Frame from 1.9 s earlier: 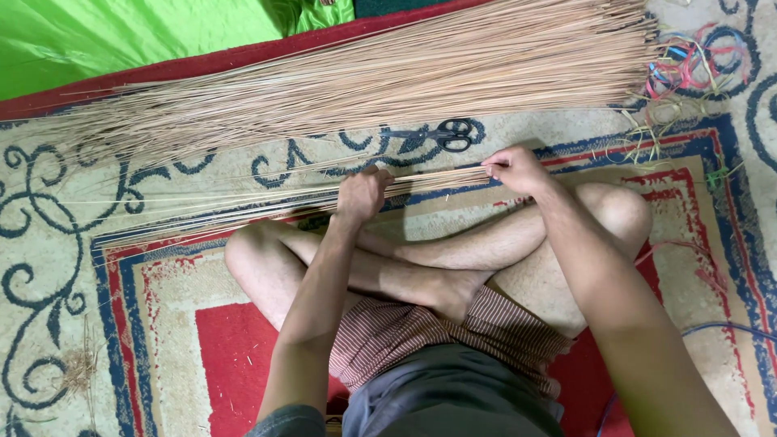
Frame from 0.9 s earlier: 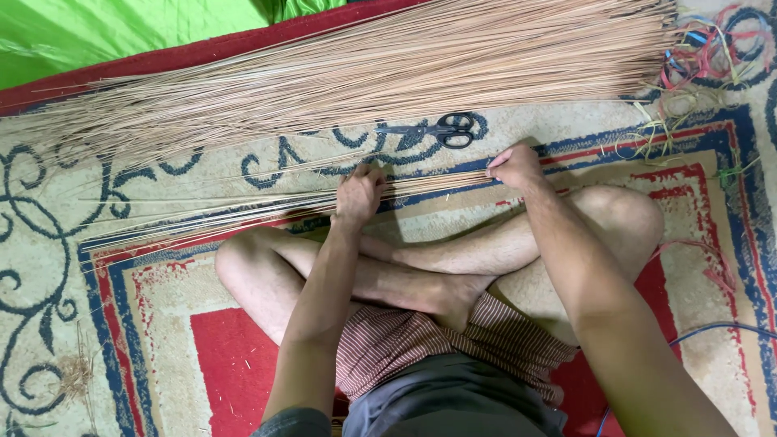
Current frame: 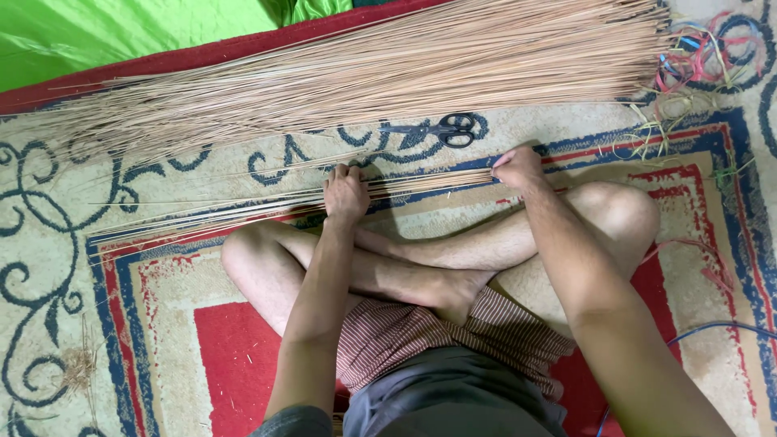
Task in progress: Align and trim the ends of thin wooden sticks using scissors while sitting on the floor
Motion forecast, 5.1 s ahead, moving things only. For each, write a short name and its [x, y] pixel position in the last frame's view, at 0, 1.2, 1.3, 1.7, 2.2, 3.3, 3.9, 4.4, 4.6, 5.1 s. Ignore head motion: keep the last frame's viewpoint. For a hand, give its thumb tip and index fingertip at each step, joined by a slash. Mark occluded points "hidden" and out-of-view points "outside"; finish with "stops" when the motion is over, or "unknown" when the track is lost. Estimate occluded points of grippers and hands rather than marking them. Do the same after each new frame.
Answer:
thin wooden stick: hidden hidden hidden hidden hidden hidden [347, 158] [391, 169] [376, 166] [323, 179]
small bunch of thin wooden sticks: [310, 200] [283, 206] stops
left hand: [367, 184]/[360, 181] [314, 149]/[313, 138] [313, 146]/[314, 140] [347, 160]/[343, 149] [331, 143]/[329, 137] [311, 116]/[311, 113] [306, 172]/[303, 170] [386, 172]/[384, 171] [339, 173]/[336, 172] [402, 177]/[397, 176]
right hand: [493, 172]/[490, 167] [394, 163]/[394, 160] [383, 162]/[382, 159] [353, 153]/[355, 152] [379, 140]/[375, 132] [347, 108]/[336, 91] [438, 146]/[435, 143] [438, 172]/[434, 169] [477, 164]/[476, 162] [431, 178]/[429, 175]

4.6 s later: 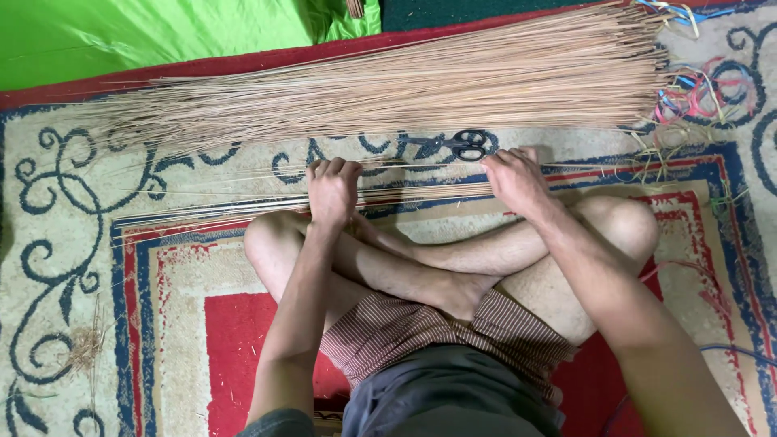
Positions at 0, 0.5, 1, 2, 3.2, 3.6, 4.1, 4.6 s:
thin wooden stick: [395, 168] [346, 175] [286, 183] [313, 191] hidden hidden hidden hidden
small bunch of thin wooden sticks: [301, 203] [301, 203] [301, 203] [323, 204] [322, 199] [321, 193] stops
left hand: [360, 171]/[357, 170] [418, 178]/[414, 177] [410, 182]/[406, 180] [401, 184]/[400, 183] [397, 184]/[397, 182] [392, 183]/[393, 179] [391, 184]/[392, 181] [386, 186]/[395, 170]
right hand: [488, 172]/[487, 170] [445, 181]/[443, 179] [462, 186]/[458, 182] [502, 183]/[496, 181] [496, 180]/[494, 177] [498, 173]/[494, 160] stops

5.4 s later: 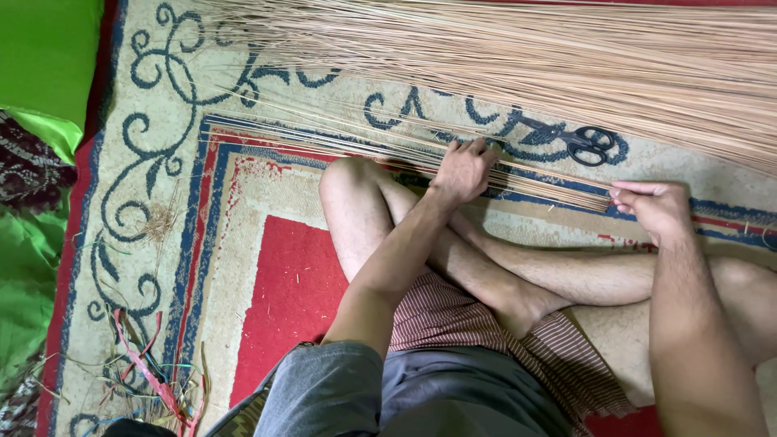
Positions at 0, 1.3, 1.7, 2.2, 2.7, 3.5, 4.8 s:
small bunch of thin wooden sticks: [401, 141] [410, 127] [409, 126] [397, 157] [396, 158] [406, 161] [393, 160]
left hand: [481, 169]/[499, 155] [502, 156]/[513, 155] [502, 158]/[514, 155] [478, 176]/[478, 169] [484, 174]/[484, 177] [484, 177]/[479, 175] [462, 176]/[460, 160]
right hand: [612, 192]/[613, 183] [659, 172]/[671, 160] [659, 171]/[670, 160] [602, 197]/[599, 191] [602, 195]/[599, 194] [607, 203]/[604, 193] [601, 210]/[603, 200]

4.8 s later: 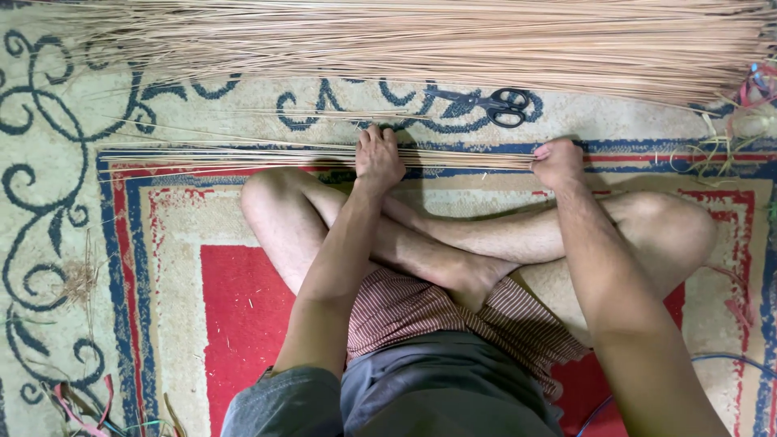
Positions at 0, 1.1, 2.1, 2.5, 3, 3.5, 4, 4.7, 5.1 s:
thin wooden stick: hidden hidden hidden hidden hidden [415, 115] [456, 150] [424, 157] [346, 151]
left hand: [394, 159]/[388, 143] [342, 147]/[340, 130] [355, 84]/[354, 76] [359, 65]/[359, 66] [354, 66]/[352, 59] [357, 118]/[363, 116] [452, 158]/[451, 149] [455, 166]/[452, 162] [421, 156]/[416, 152]
right hand: [533, 164]/[533, 154] [496, 167]/[499, 165] [436, 87]/[434, 76] [408, 79]/[409, 71] [415, 80]/[416, 67] [439, 119]/[438, 118] [464, 154]/[466, 152] [469, 167]/[472, 166] [507, 161]/[509, 159]

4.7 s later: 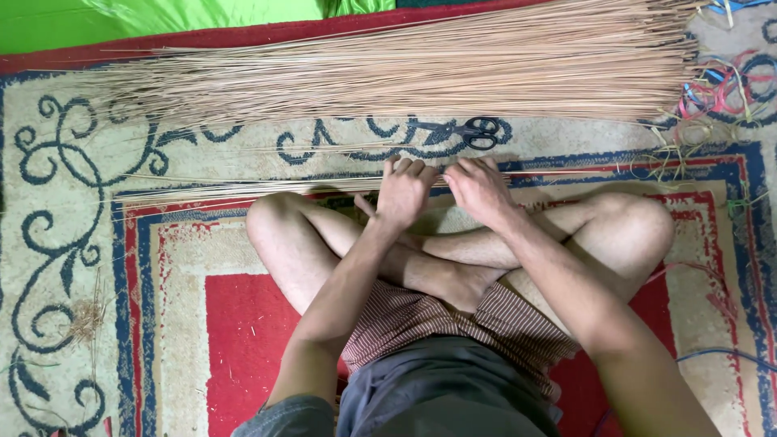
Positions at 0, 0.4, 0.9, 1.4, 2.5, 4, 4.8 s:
thin wooden stick: [407, 175] [338, 174] [307, 165] hidden hidden hidden hidden
small bunch of thin wooden sticks: [316, 187] [316, 187] [316, 187] [323, 186] [316, 188] [333, 172] [357, 172]
left hand: [435, 180]/[432, 177] [404, 174]/[400, 171] [417, 175]/[415, 178] [408, 178]/[404, 174] [403, 186]/[399, 183] [418, 161]/[412, 170] [424, 172]/[421, 175]
right hand: [447, 180]/[450, 179] [481, 173]/[483, 172] [496, 169]/[493, 169] [506, 178]/[503, 177] [503, 179]/[504, 180] [532, 139]/[545, 130] [507, 178]/[504, 180]

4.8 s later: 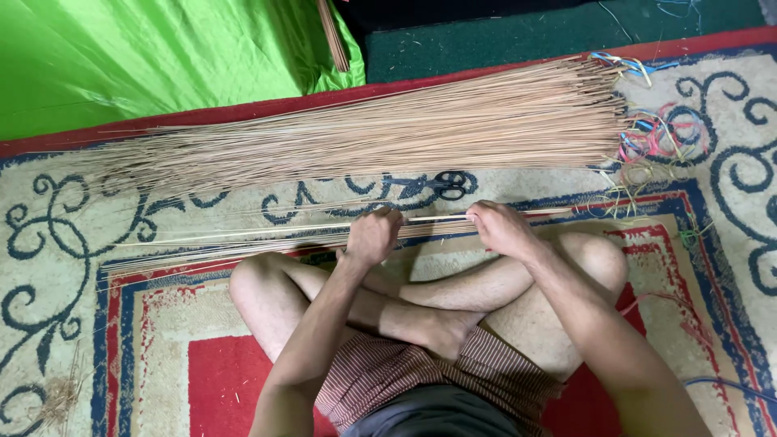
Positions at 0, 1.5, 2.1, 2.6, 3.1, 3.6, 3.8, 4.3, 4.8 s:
black-handled scissors: [431, 185] [431, 185] [431, 185] [431, 185] [431, 185] [431, 185] [428, 187] [433, 199] [396, 201]
small bunch of thin wooden sticks: [340, 226] [443, 209] [465, 208] [492, 217] [494, 227] [473, 231] [463, 230] [461, 232] [443, 231]
left hand: [399, 223]/[397, 225] [395, 217]/[391, 221] [388, 216]/[385, 221] [420, 222]/[418, 224] [389, 215]/[394, 203] [382, 221]/[379, 210] [383, 219]/[383, 211] [386, 216]/[389, 209] [386, 215]/[389, 211]
right hand: [476, 224]/[474, 225] [477, 214]/[475, 213] [482, 216]/[481, 217] [436, 227]/[428, 226] [424, 221]/[425, 227] [451, 194]/[449, 178] [448, 198]/[446, 185] [446, 216]/[456, 211] [403, 217]/[418, 194]

